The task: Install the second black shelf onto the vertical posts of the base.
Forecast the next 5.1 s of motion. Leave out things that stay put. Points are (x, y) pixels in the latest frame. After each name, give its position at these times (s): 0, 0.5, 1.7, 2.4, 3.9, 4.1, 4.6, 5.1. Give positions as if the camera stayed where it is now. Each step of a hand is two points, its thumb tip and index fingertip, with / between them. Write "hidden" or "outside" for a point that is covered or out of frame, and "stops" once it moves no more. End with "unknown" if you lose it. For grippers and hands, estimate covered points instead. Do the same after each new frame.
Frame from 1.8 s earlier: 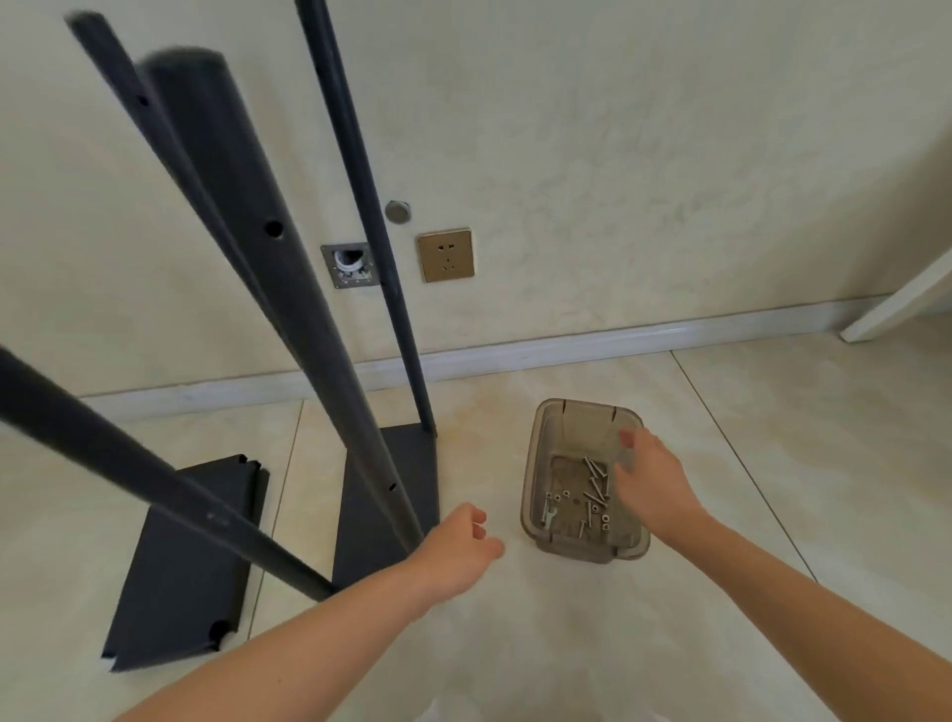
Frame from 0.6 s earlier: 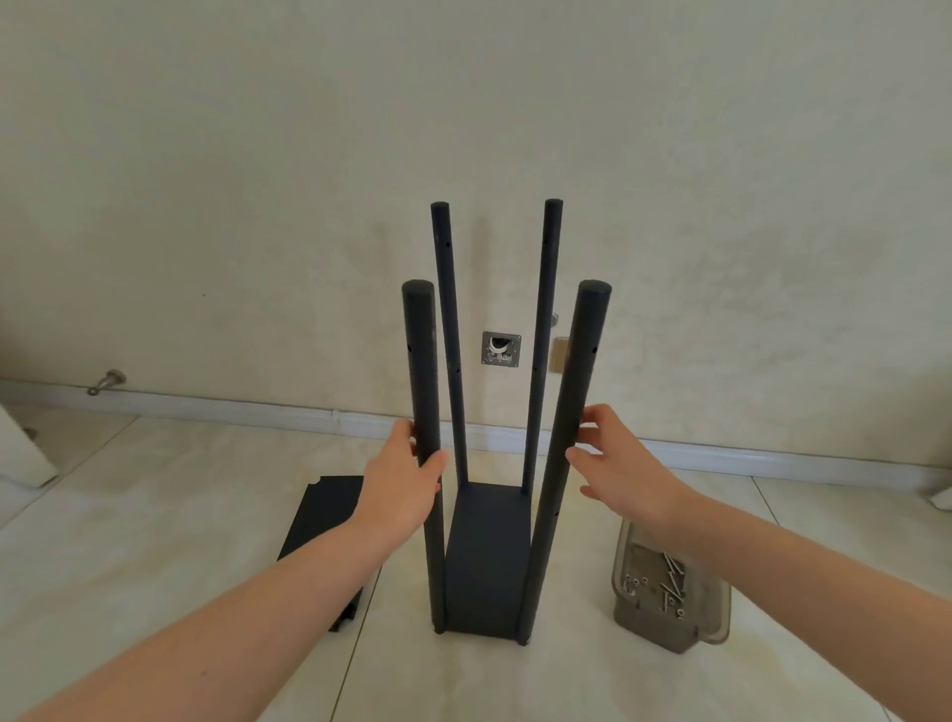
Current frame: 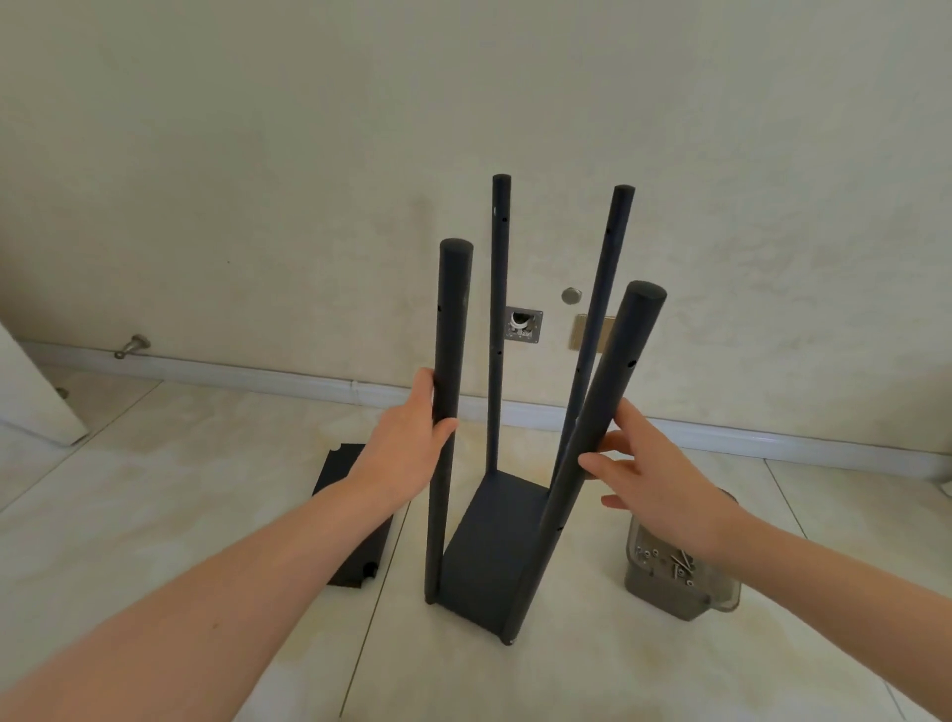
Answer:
black rack base with four posts: (491, 551) (502, 569) (520, 558) (517, 564) (532, 563) (530, 564) (523, 565) (516, 562)
left hand: (453, 414)/(441, 380) (432, 393)/(426, 357) (501, 498)/(515, 434) (471, 464)/(471, 445) (449, 427)/(453, 402) (451, 422)/(452, 403) (413, 428)/(420, 415) (341, 490)/(349, 477)
right hand: (578, 449)/(583, 404) (515, 469)/(512, 414) (676, 416)/(705, 390) (673, 414)/(679, 384) (687, 448)/(708, 425) (694, 446)/(705, 471) (621, 513)/(635, 511) (502, 537)/(513, 530)

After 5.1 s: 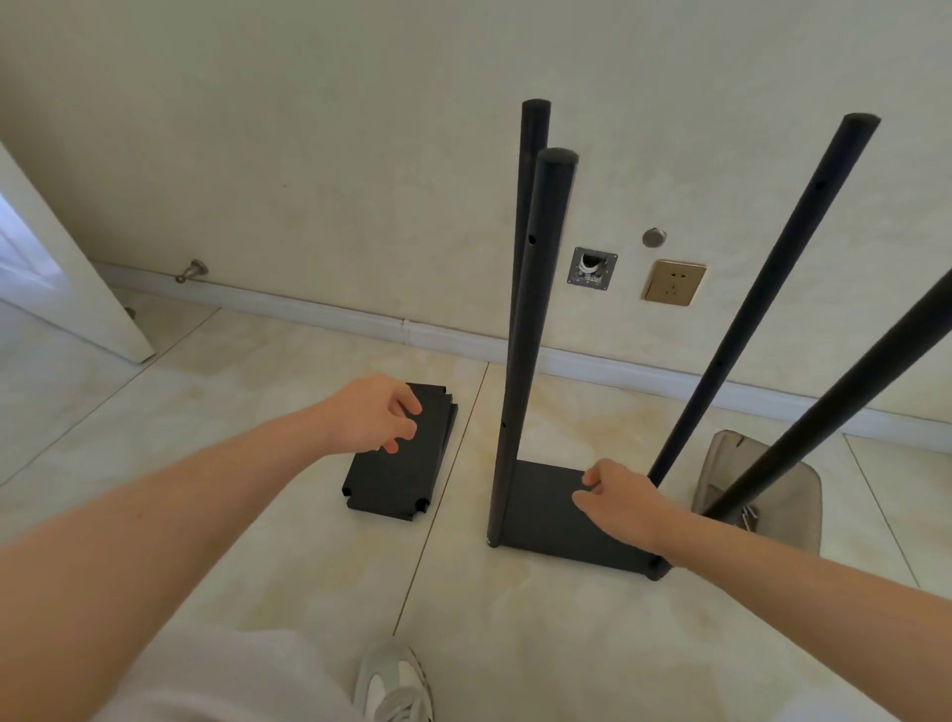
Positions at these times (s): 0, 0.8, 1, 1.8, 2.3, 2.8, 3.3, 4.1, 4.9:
black shelf panel with notched corners: (402, 454) (396, 443) (397, 444) (394, 432) (336, 337) (387, 263) (648, 90) (785, 69) (778, 115)
left hand: (410, 426)/(417, 413) (346, 487)/(347, 474) (352, 495)/(345, 479) (356, 457)/(354, 460) (307, 410)/(315, 407) (260, 263)/(273, 250) (433, 96)/(422, 121) (576, 76)/(581, 96) (605, 116)/(620, 141)
right hand: (574, 488)/(583, 482) (424, 496)/(429, 508) (423, 495)/(430, 498) (415, 455)/(424, 459) (385, 372)/(395, 343) (551, 280)/(530, 217) outside outside outside

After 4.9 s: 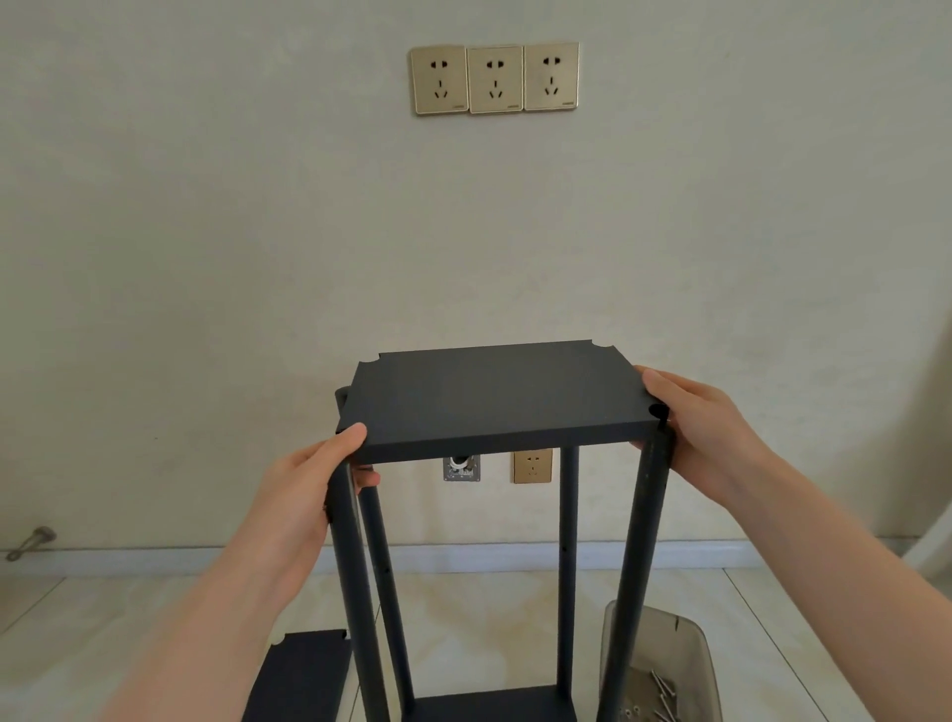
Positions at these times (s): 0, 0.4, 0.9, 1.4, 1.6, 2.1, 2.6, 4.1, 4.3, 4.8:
black shelf panel with notched corners: (498, 393) (491, 395) (485, 408) (480, 418) (480, 422) (483, 430) (486, 439) (488, 515) (487, 523) (486, 541)
left hand: (366, 426)/(381, 439) (341, 426)/(359, 432) (334, 441)/(354, 445) (327, 435)/(363, 446) (324, 424)/(372, 447) (368, 425)/(373, 438) (361, 435)/(368, 443) (376, 522)/(375, 528) (379, 530)/(380, 536) (380, 543)/(381, 551)
right hand: (643, 376)/(619, 374) (628, 377)/(609, 377) (620, 397)/(602, 389) (620, 404)/(598, 397) (621, 408)/(601, 400) (625, 415)/(608, 408) (625, 426)/(603, 418) (625, 493)/(631, 511) (626, 514)/(623, 528) (624, 532)/(620, 554)

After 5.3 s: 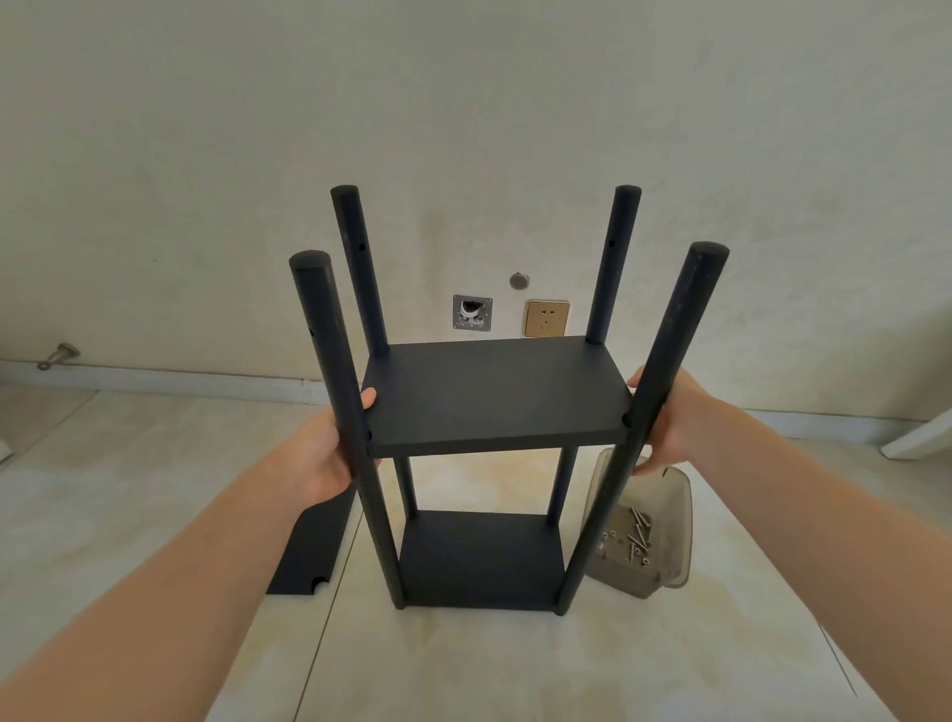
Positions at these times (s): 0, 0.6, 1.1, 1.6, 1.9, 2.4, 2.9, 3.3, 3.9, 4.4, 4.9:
black rack base with four posts: (482, 560) (482, 560) (458, 557) (473, 621) (487, 634) (476, 610) (474, 608) (476, 602) (475, 593) stops
black shelf panel with notched corners: (495, 392) (489, 415) (477, 407) (487, 415) (491, 427) (496, 423) (495, 422) (496, 422) (499, 435) stops
left hand: (379, 396)/(384, 406) (383, 417)/(386, 433) (362, 427)/(382, 430) (414, 464)/(433, 475) (467, 494)/(456, 501) (407, 483)/(422, 412) (405, 446)/(419, 448) (408, 455)/(420, 454) (412, 470)/(422, 468) (411, 476)/(423, 473) (415, 484)/(423, 486)
right hand: (634, 376)/(622, 400) (624, 415)/(608, 439) (632, 437)/(621, 437) (497, 463)/(501, 480) (522, 482)/(514, 487) (540, 477)/(531, 479) (542, 487)/(531, 480) (543, 489)/(530, 474) (537, 504)/(524, 484) (537, 509)/(522, 487) (538, 511)/(528, 480)

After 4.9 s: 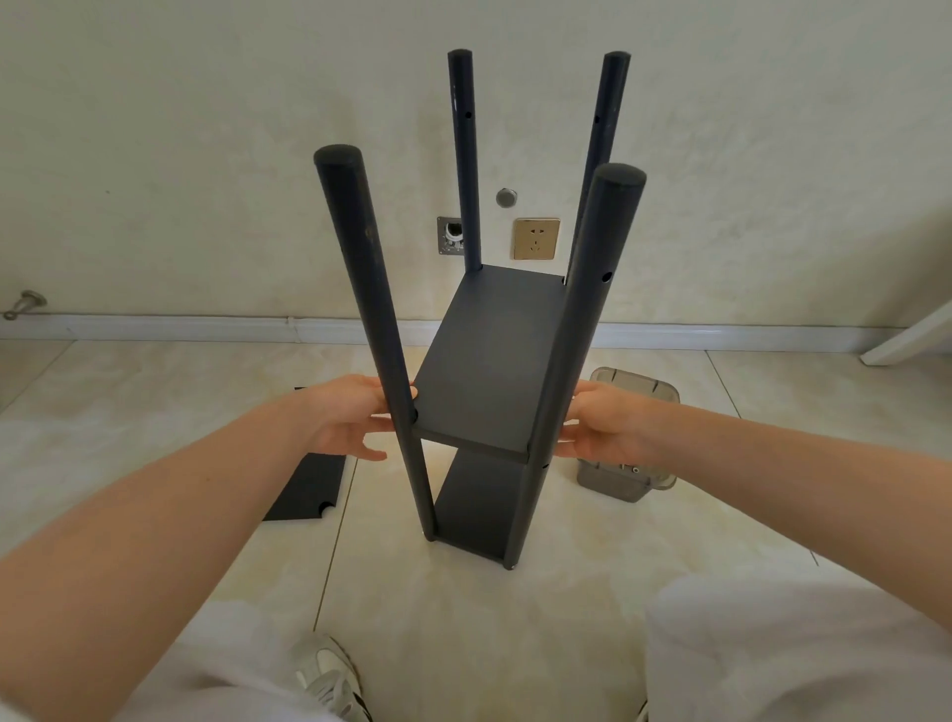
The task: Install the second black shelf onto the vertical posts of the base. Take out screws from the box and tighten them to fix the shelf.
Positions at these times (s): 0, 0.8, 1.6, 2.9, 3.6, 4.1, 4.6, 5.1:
black shelf panel with notched corners: (489, 356) (503, 363) (466, 357) (447, 355) (450, 357) (449, 358) (450, 359) (455, 353)
transparent plastic box of screws: (628, 439) (628, 439) (628, 439) (628, 439) (636, 423) (631, 494) (608, 558) (610, 558)
left hand: (411, 403)/(420, 405) (474, 407)/(481, 411) (481, 413)/(488, 401) (475, 411)/(472, 400) (485, 422)/(488, 414) (486, 424)/(494, 420) (484, 422)/(493, 429) (484, 428)/(498, 430)
right hand: (534, 422)/(523, 394) (579, 375)/(563, 382) (581, 372)/(587, 359) (553, 446)/(559, 467) (622, 501)/(616, 458) (615, 563)/(608, 544) (586, 580)/(604, 593) (618, 597)/(617, 580)

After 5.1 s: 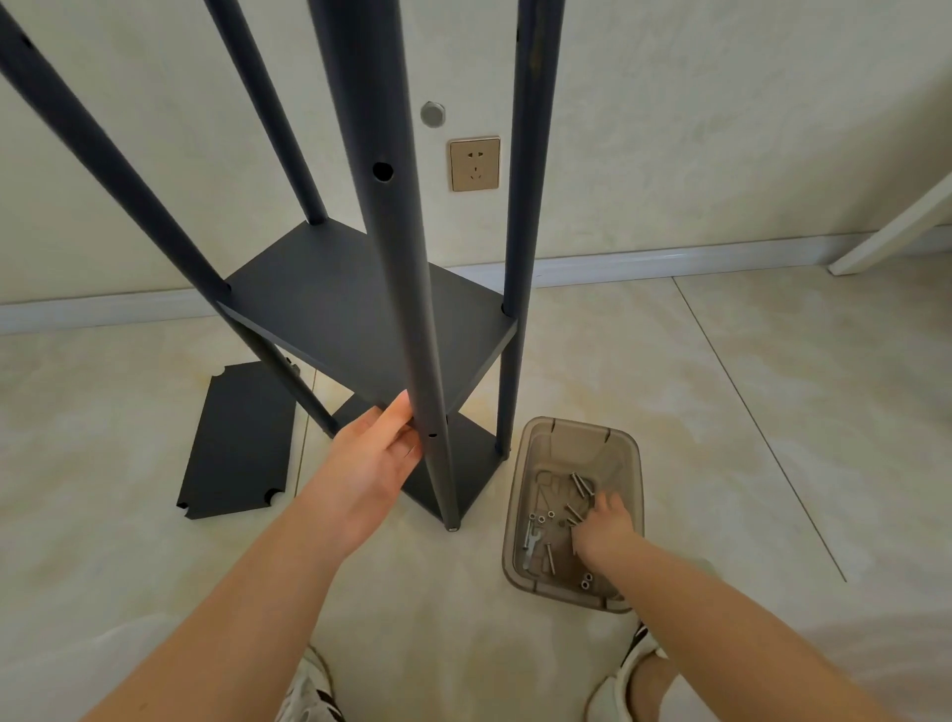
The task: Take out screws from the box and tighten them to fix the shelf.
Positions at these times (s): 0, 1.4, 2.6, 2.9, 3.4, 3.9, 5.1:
right hand: (593, 548)/(591, 530) (562, 508)/(555, 493) (423, 466)/(439, 469) (434, 464)/(446, 473) (426, 452)/(441, 460) (422, 449)/(438, 456) (422, 445)/(432, 456)

